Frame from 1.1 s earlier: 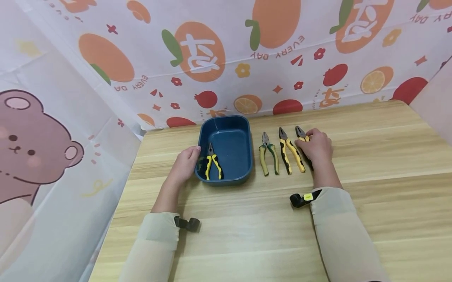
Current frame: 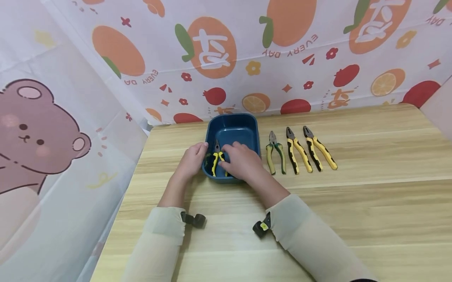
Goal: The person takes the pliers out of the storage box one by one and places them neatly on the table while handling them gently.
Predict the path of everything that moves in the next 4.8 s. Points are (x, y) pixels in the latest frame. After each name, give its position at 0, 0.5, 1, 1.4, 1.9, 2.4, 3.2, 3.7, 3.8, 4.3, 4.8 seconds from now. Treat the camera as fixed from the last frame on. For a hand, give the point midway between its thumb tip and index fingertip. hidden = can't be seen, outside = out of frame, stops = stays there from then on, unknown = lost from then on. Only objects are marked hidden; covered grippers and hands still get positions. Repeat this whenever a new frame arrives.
yellow and black needle-nose pliers: (219, 157) (219, 156) (219, 156) (226, 152) (229, 153) (228, 157) (227, 156) (227, 156) (227, 155) (225, 153) (235, 134)
right hand: (207, 157) (200, 161) (202, 160) (211, 156) (214, 157) (215, 160) (212, 155) (211, 155) (212, 155) (209, 151) (218, 128)

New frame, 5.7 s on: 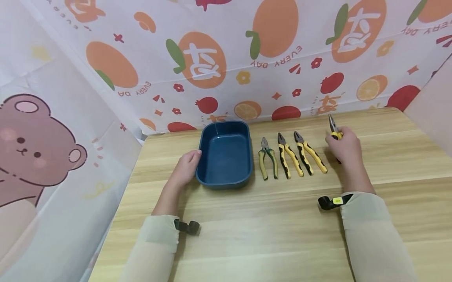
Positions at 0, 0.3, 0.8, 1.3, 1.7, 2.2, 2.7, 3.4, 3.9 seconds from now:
yellow and black needle-nose pliers: (338, 137) (331, 145) stops
right hand: (321, 133) (316, 143) (314, 143) stops

